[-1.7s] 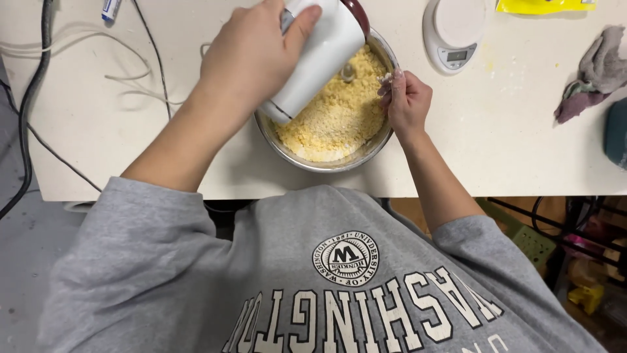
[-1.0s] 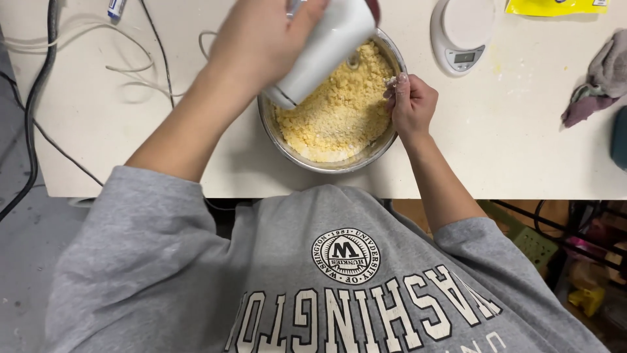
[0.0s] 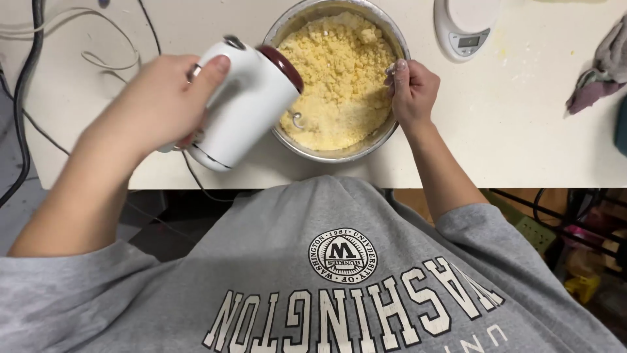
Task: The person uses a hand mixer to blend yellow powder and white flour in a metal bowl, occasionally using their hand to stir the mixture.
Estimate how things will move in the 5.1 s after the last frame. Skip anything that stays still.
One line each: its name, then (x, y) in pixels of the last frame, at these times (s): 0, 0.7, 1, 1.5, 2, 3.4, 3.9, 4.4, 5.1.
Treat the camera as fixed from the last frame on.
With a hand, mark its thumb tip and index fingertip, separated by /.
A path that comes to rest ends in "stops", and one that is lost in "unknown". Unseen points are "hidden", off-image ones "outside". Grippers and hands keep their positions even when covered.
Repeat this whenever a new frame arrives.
white hand mixer with dark red front: (242, 103) (269, 128) (257, 109) (256, 114) (250, 84) (235, 89) (238, 60) (241, 95) (236, 90)
left hand: (227, 69)/(216, 107) (264, 114)/(245, 129) (250, 94)/(213, 108) (249, 95)/(221, 111) (241, 56)/(211, 81) (238, 53)/(201, 71) (222, 32)/(182, 45) (234, 63)/(204, 80) (224, 61)/(198, 82)
right hand: (400, 61)/(389, 76) (370, 86)/(369, 92) (341, 138)/(340, 129) (337, 135)/(338, 130) (350, 93)/(356, 92) (347, 102)/(361, 103) (348, 100)/(349, 96) (299, 68)/(300, 59) (347, 69)/(358, 78)

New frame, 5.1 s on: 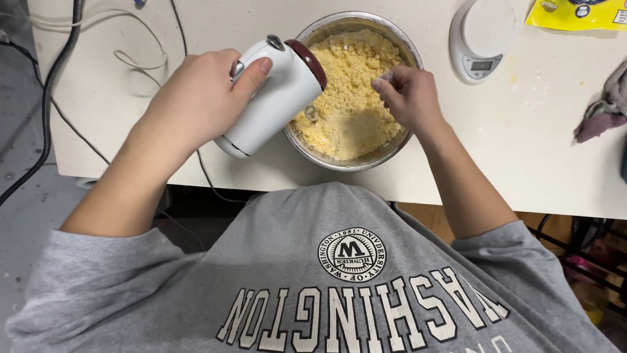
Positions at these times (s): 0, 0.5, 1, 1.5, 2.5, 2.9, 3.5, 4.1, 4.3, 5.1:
white hand mixer with dark red front: (272, 94) (273, 97) (273, 102) (321, 69) (360, 82) (267, 110) (343, 98) (326, 115) (328, 117) (292, 97)
left hand: (267, 66)/(237, 84) (272, 71)/(243, 91) (269, 79)/(244, 96) (305, 51)/(275, 68) (364, 73)/(342, 77) (253, 100)/(235, 105) (335, 96)/(320, 103) (320, 103)/(294, 116) (322, 104)/(296, 119) (283, 90)/(254, 107)
right hand: (373, 83)/(383, 92) (368, 82)/(374, 92) (369, 103)/(376, 102) (408, 85)/(449, 56) (400, 91)/(434, 62) (408, 84)/(435, 61) (413, 84)/(433, 60) (401, 84)/(399, 77) (398, 82)/(394, 77) (382, 103)/(395, 102)

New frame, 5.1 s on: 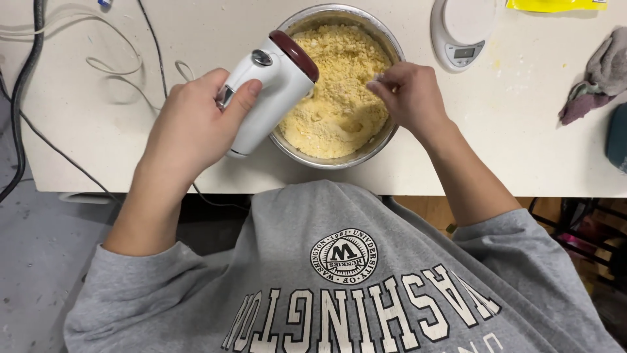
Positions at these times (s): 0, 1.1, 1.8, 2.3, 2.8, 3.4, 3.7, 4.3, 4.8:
white hand mixer with dark red front: (269, 93) (261, 70) (270, 38) (294, 51) (311, 104) (274, 72) (298, 117) (304, 57) (354, 87)
left hand: (258, 87)/(231, 106) (251, 46)/(222, 65) (263, 13)/(227, 23) (298, 28)/(260, 41) (295, 77)/(281, 113) (260, 74)/(234, 84) (299, 135)/(274, 136) (294, 53)/(260, 65) (356, 84)/(349, 108)
right hand: (366, 91)/(380, 88) (379, 84)/(389, 88) (371, 91)/(385, 104) (368, 91)/(372, 93) (382, 80)/(388, 84) (371, 89)/(374, 89) (383, 86)/(383, 81) (394, 67)/(414, 34) (405, 57)/(420, 34)

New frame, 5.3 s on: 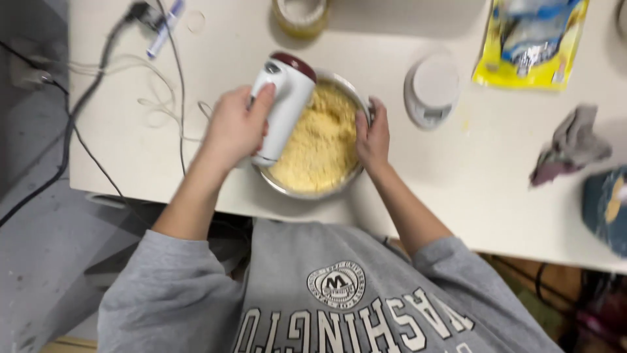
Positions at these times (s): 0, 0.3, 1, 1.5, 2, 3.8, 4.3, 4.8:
white hand mixer with dark red front: (281, 106) (317, 124) (291, 142) (244, 153) (279, 152) (258, 155) stops
left hand: (271, 88)/(268, 113) (324, 99)/(325, 124) (292, 128)/(290, 150) (236, 140)/(223, 136) (268, 156)/(275, 162) unknown
right hand: (359, 115)/(370, 101) (360, 138)/(370, 126) (377, 97)/(384, 95) (394, 105)/(391, 104) (367, 133)/(362, 130) unknown

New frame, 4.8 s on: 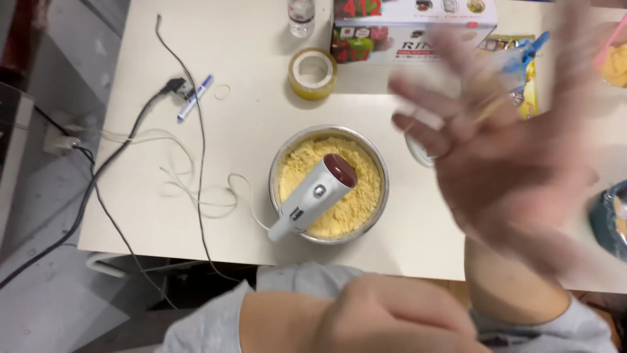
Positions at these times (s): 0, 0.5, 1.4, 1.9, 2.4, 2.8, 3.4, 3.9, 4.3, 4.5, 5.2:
white hand mixer with dark red front: (315, 196) (315, 196) (307, 138) (301, 136) (328, 126) (293, 148) (309, 172) (301, 155) (289, 156) (286, 157) (267, 145)
left hand: outside (321, 201)/(306, 164) (301, 159)/(303, 177) (295, 154)/(300, 171) (326, 146)/(335, 163) (285, 163)/(282, 176) (294, 191)/(289, 220) (292, 161)/(287, 189) (288, 160)/(280, 192) (286, 163)/(280, 195) (260, 155)/(253, 187)
right hand: (557, 220)/(542, 26) (380, 188)/(381, 170) (366, 190)/(366, 185) (356, 154)/(356, 142) (382, 168)/(385, 158) (400, 175)/(403, 167) (400, 174)/(399, 171) (386, 179)/(385, 175) (352, 185)/(352, 182) (350, 188)/(352, 185) (344, 166)/(349, 164)

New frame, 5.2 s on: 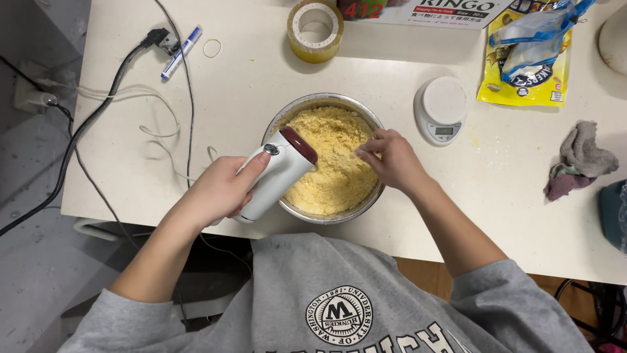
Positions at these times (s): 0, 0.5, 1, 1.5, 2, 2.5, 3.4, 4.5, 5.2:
white hand mixer with dark red front: (274, 173) (306, 159) (273, 190) (273, 186) (268, 198) (255, 200) (258, 203) (271, 191) (290, 189)
left hand: (265, 155)/(257, 190) (299, 147)/(293, 178) (274, 178)/(266, 201) (270, 171)/(262, 193) (265, 188)/(253, 207) (242, 190)/(233, 220) (248, 198)/(242, 223) (261, 178)/(257, 205) (285, 159)/(280, 188)
right hand: (358, 158)/(364, 155) (372, 161)/(374, 158) (375, 164)/(375, 159) (372, 167)/(373, 163) (341, 168)/(342, 160) (329, 182)/(338, 185) (300, 152)/(306, 152) (361, 159)/(365, 158) (383, 144)/(381, 139)

